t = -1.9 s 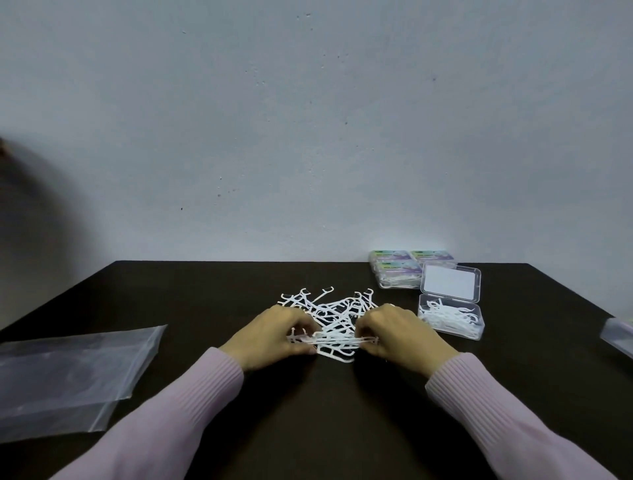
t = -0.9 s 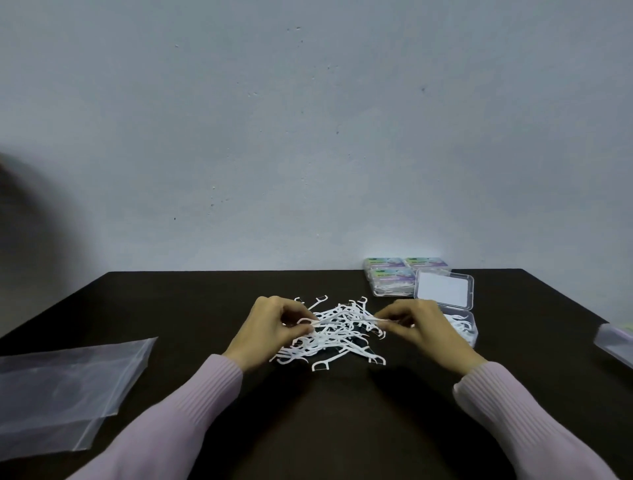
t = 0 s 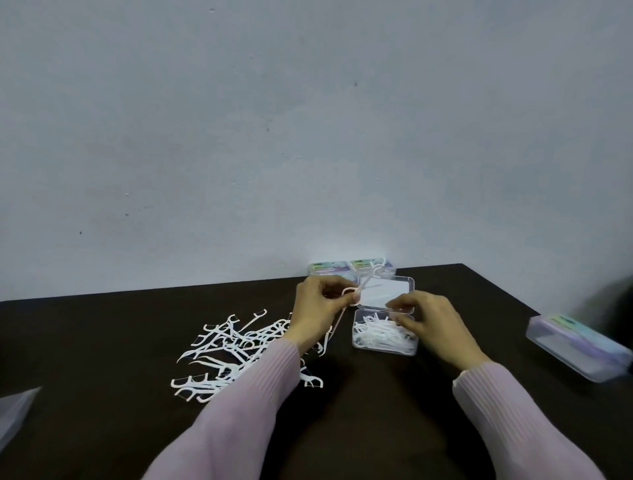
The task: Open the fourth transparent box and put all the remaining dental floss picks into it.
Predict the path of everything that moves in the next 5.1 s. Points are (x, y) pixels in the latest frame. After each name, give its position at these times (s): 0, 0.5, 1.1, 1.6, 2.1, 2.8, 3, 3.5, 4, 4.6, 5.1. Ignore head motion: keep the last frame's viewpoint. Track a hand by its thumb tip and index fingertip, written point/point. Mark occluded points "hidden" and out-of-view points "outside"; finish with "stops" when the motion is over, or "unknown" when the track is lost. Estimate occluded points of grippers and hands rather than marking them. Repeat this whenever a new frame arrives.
bunch of white floss picks: (355, 293) (388, 271) (370, 306) (385, 309) (385, 318) (384, 324) (383, 323) (383, 324) (382, 324) hidden hidden
left hand: (361, 295)/(360, 288) (389, 280)/(385, 273) (375, 310)/(372, 301) (371, 306)/(372, 299) (370, 311)/(374, 311) (375, 321)/(377, 311) (373, 318)/(377, 311) (380, 331)/(380, 311) (373, 323)/(378, 309) (335, 323)/(346, 316) (240, 389)/(247, 342)
right hand: (390, 313)/(386, 301) (380, 304)/(381, 301) (425, 290)/(420, 291) (406, 309)/(400, 304) (396, 314)/(391, 307) (398, 329)/(390, 324) (394, 326)/(389, 321) (397, 321)/(397, 319) (401, 320)/(393, 317) (368, 328)/(358, 328) (290, 379)/(309, 320)

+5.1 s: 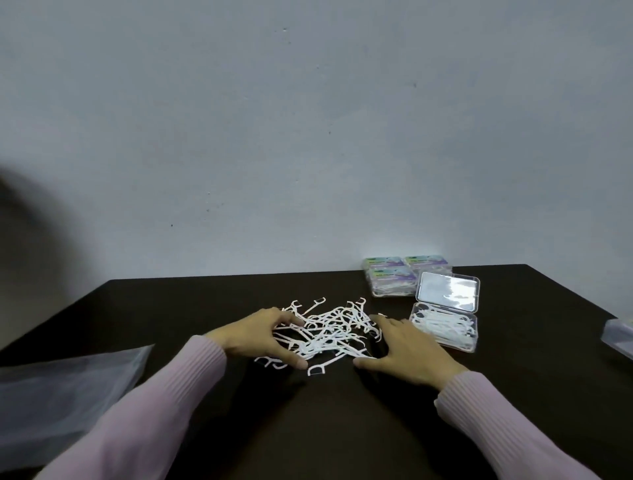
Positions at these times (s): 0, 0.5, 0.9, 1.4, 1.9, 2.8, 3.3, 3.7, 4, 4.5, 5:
bunch of white floss picks: hidden hidden (311, 346) (314, 333) (351, 295) (437, 304) (449, 313) (442, 311) (440, 317) (438, 315) hidden
left hand: (306, 361)/(310, 323) (292, 361)/(302, 329) (294, 351)/(301, 337) (300, 334)/(301, 321) (312, 316)/(315, 310) (428, 299)/(429, 290) (441, 315)/(441, 290) (427, 299)/(424, 288) (430, 323)/(428, 299) (428, 314)/(424, 302) (399, 309)/(410, 302)
right hand: (349, 358)/(366, 308) (342, 346)/(327, 322) (324, 338)/(320, 330) (330, 331)/(333, 330) (365, 298)/(366, 302) (450, 303)/(447, 299) (471, 314)/(466, 310) (461, 313)/(460, 306) (452, 317)/(447, 307) (447, 316)/(452, 312) (434, 319)/(427, 316)

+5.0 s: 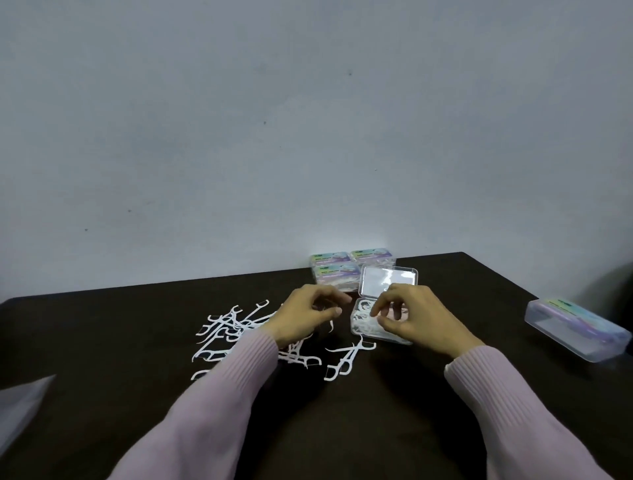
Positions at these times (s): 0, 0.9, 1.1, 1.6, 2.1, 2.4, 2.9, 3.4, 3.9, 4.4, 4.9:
bunch of white floss picks: hidden hidden hidden (265, 346) (268, 331) (240, 333) (290, 298) (357, 270) (358, 265) (360, 260) (373, 268)
left hand: (340, 308)/(351, 300) (248, 376)/(245, 341) (246, 361)/(247, 336) (239, 345)/(246, 341) (239, 333)/(247, 328) (243, 333)/(246, 330) (292, 309)/(291, 302) (360, 279)/(359, 269) (359, 270)/(359, 265) (365, 266)/(363, 260) (371, 269)/(366, 263)
right hand: (374, 316)/(368, 313) (300, 349)/(289, 325) (294, 343)/(271, 317) (288, 339)/(287, 332) (304, 314)/(305, 312) (344, 294)/(346, 295) (387, 294)/(385, 289) (369, 290)/(364, 272) (377, 285)/(374, 281) (378, 290)/(378, 292) (393, 271)/(385, 278)

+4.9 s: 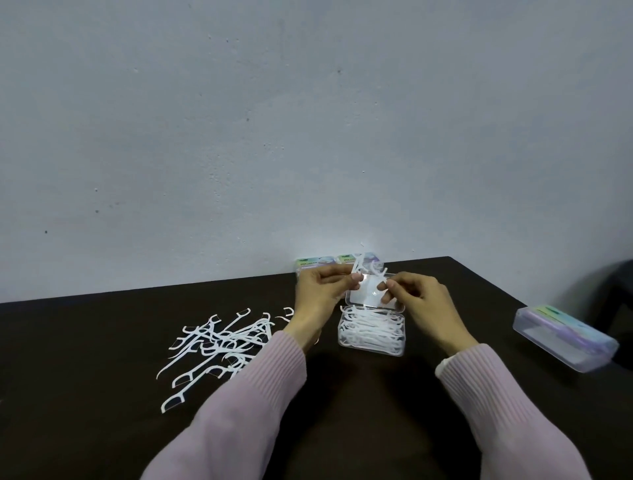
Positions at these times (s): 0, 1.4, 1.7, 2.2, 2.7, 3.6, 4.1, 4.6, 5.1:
bunch of white floss picks: (364, 275) (402, 278) (406, 289) (385, 298) hidden hidden hidden hidden hidden
left hand: (363, 276)/(357, 270) (349, 285)/(349, 280) (346, 285)/(349, 278) (335, 301)/(335, 284) (345, 302)/(343, 289) (343, 295)/(358, 292) (343, 301)/(361, 296) (347, 305)/(362, 298) (355, 312)/(365, 302)
right hand: (385, 278)/(377, 286) (411, 283)/(402, 290) (410, 294)/(404, 301) (384, 295)/(382, 295) (392, 308)/(388, 309) (403, 321)/(386, 303) (399, 319)/(385, 305) (391, 316)/(385, 303) (383, 317)/(378, 302)

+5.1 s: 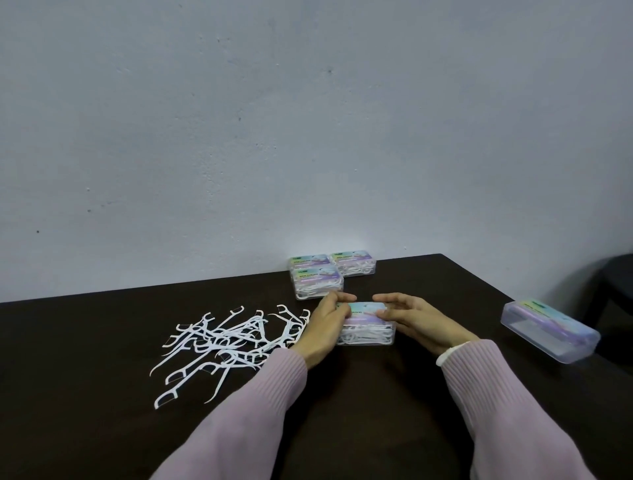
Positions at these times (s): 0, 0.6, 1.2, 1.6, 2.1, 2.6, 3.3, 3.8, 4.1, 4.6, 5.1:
clear hinged floss pick box: (365, 323) (362, 318) (377, 286) (368, 274) stops
clear hinged floss pick box: (550, 331) (550, 331) (550, 331) (550, 331) (550, 331) (535, 321) (419, 308) (332, 310) (335, 308) (340, 302) (357, 309)
left hand: (347, 308)/(357, 299) (343, 290)/(343, 283) (305, 271)/(316, 260) (302, 277)/(313, 267) (337, 301)/(350, 292) (451, 315)/(467, 304) (396, 314)/(418, 289) (314, 332)/(322, 315) (315, 325)/(319, 309) (298, 301)/(307, 267) (256, 313)/(268, 283)
right hand: (375, 313)/(369, 298) (361, 306)/(361, 289) (378, 294)/(365, 274) (367, 289)/(351, 270) (395, 298)/(380, 272) (511, 322)/(517, 292) (405, 323)/(415, 289) (321, 328)/(330, 286) (323, 325)/(353, 286) (344, 330)/(360, 272) (365, 338)/(369, 300)

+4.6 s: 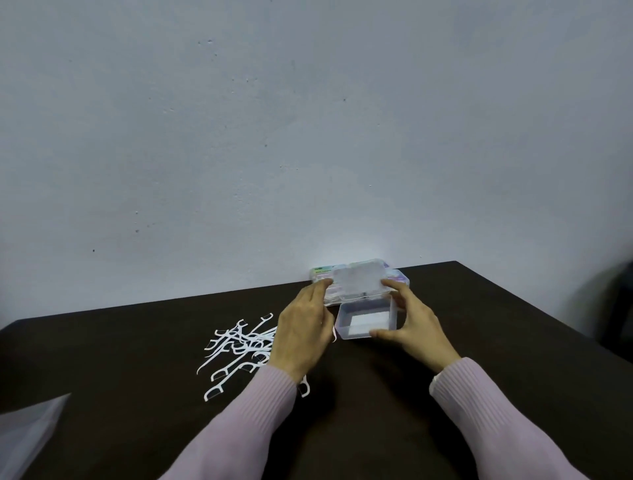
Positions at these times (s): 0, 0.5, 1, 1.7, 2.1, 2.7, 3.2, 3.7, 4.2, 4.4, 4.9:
clear hinged floss pick box: (363, 306) (378, 313) stops
pile of white floss picks: (249, 351) (249, 351) (272, 350) (275, 354) (290, 366) stops
bunch of white floss picks: hidden hidden hidden hidden hidden (271, 341) (267, 323) (273, 309) (316, 290) (331, 283) (352, 291)
bunch of white floss picks: hidden hidden hidden hidden hidden (302, 344) (315, 329) (325, 317) (380, 298) (380, 303) (373, 324)
left hand: (325, 306)/(332, 275) (288, 317)/(297, 290) (239, 329)/(227, 320) (264, 325)/(258, 310) (250, 336)/(255, 327) (274, 345)/(268, 338) (268, 335)/(263, 331) (278, 317)/(273, 314) (318, 290)/(316, 286) (333, 284)/(331, 281) (351, 291)/(350, 288)
right hand: (367, 332)/(379, 279) (386, 340)/(389, 304) (302, 349)/(301, 320) (284, 338)/(279, 325) (290, 348)/(312, 333) (300, 347)/(301, 342) (304, 326)/(308, 322) (322, 309)/(325, 304) (380, 289)/(383, 276) (379, 298)/(384, 284) (377, 304)/(379, 296)

